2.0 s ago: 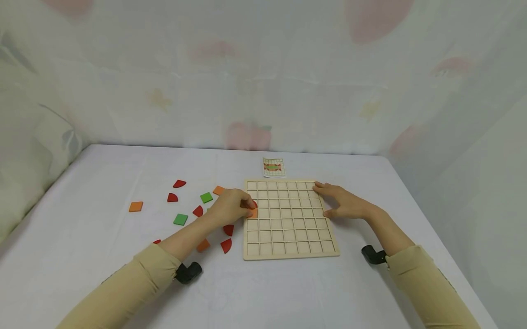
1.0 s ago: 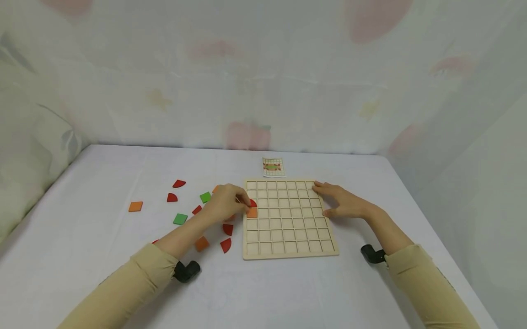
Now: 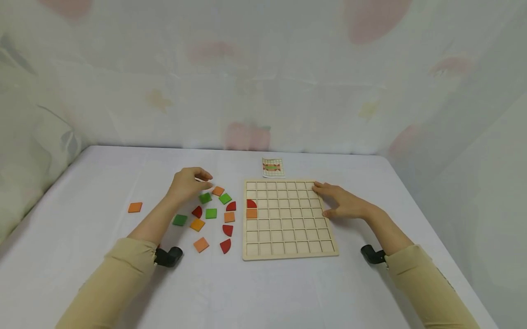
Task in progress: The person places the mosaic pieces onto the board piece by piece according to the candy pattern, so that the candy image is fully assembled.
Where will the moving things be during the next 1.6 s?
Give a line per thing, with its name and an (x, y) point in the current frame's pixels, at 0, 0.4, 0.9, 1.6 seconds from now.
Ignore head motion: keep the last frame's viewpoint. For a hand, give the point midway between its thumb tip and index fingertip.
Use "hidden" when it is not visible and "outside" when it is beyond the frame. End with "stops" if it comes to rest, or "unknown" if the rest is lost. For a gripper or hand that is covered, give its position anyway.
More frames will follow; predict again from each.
left hand: (204, 181) (180, 173) (172, 184) (174, 184)

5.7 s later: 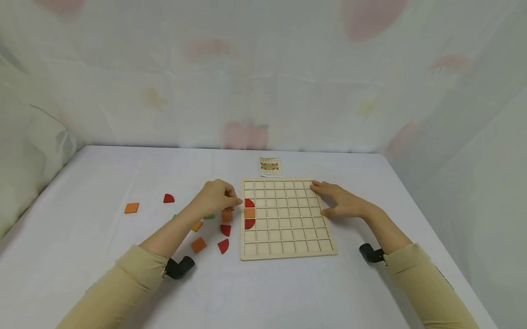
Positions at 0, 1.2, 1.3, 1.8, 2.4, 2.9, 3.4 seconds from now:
left hand: (231, 206) (189, 181) (183, 184) (163, 200) (159, 201) (158, 199) (165, 187)

